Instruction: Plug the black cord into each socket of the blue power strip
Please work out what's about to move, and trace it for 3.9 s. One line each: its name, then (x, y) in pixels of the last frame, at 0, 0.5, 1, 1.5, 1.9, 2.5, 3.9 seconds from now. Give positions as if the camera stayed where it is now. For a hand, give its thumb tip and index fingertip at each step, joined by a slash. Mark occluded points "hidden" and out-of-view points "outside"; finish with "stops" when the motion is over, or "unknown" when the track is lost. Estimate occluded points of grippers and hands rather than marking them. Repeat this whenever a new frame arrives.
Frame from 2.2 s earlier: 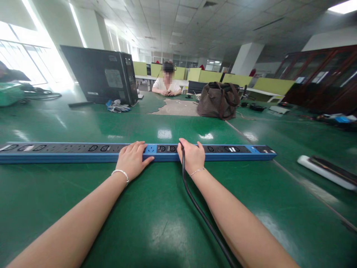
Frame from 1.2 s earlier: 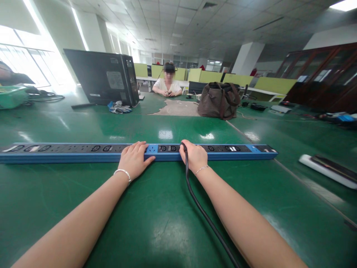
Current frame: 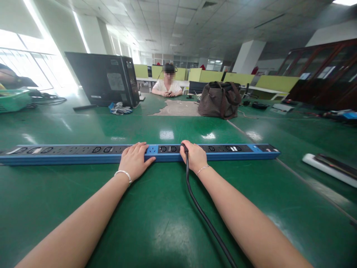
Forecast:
black power cord with plug: (186, 149) (186, 148) (186, 148) (185, 148) (186, 148) (179, 150) (152, 147)
left hand: (154, 157)/(148, 146) (154, 156)/(149, 146) (154, 157)/(149, 146) (154, 157)/(149, 146) (154, 157)/(149, 146) (163, 161)/(159, 144) (149, 152)/(152, 144)
right hand: (182, 147)/(181, 145) (182, 146)/(182, 146) (182, 145)/(182, 144) (182, 144)/(182, 144) (183, 143)/(182, 143) (172, 148)/(172, 143) (173, 151)/(169, 143)

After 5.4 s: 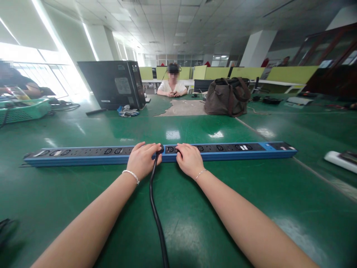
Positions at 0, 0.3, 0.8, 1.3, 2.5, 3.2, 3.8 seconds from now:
black power cord with plug: (159, 152) (159, 152) (158, 152) (158, 151) (127, 143) (123, 146) (125, 150)
left hand: (160, 154)/(161, 149) (160, 155)/(162, 150) (161, 153)/(161, 145) (161, 151)/(163, 144) (129, 145)/(131, 138) (126, 149)/(128, 142) (129, 152)/(129, 145)
right hand: (178, 153)/(174, 148) (177, 154)/(174, 148) (172, 156)/(173, 147) stops

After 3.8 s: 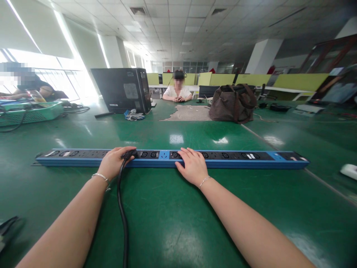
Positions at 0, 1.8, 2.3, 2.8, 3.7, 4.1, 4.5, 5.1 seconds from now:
black power cord with plug: (131, 154) (132, 154) (85, 146) (101, 147) (163, 154) (163, 156) (159, 156) (160, 157)
left hand: (134, 156)/(134, 149) (136, 156)/(136, 149) (91, 146)/(86, 139) (116, 148)/(111, 144) (165, 156)/(165, 150) (162, 159)/(164, 149) (157, 159)/(159, 148) (158, 159)/(159, 151)

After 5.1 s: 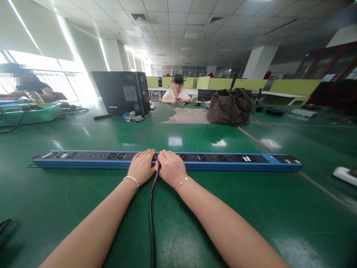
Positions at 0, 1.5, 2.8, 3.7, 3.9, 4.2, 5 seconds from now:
black power cord with plug: (157, 159) (160, 159) (161, 157) (200, 151) (195, 154) (193, 158) (194, 159)
right hand: (158, 161)/(157, 158) (161, 162)/(157, 156) (163, 159)/(159, 150) (197, 154)/(194, 145) (194, 156)/(189, 148) (191, 158)/(186, 151) (192, 157)/(190, 150)

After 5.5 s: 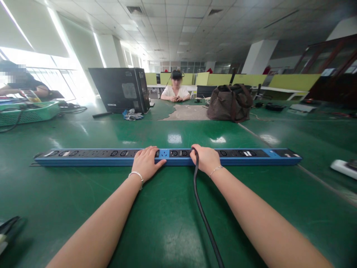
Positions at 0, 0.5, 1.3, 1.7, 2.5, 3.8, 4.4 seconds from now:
black power cord with plug: (196, 152) (197, 153) (197, 152) (197, 152) (207, 139) (241, 149) (239, 151)
right hand: (194, 150)/(192, 148) (194, 152)/(191, 147) (193, 151)/(195, 146) (193, 150)/(194, 151) (206, 135)/(202, 133) (236, 148)/(232, 147) (234, 150)/(231, 148)

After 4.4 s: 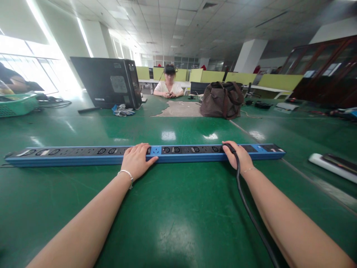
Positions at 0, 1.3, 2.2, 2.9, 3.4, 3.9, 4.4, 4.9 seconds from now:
black power cord with plug: (230, 147) (230, 148) (230, 148) (264, 144) (261, 145) (258, 145) stops
right hand: (225, 147)/(222, 144) (225, 148)/(224, 142) (225, 147)/(223, 144) (264, 142)/(260, 143) unknown

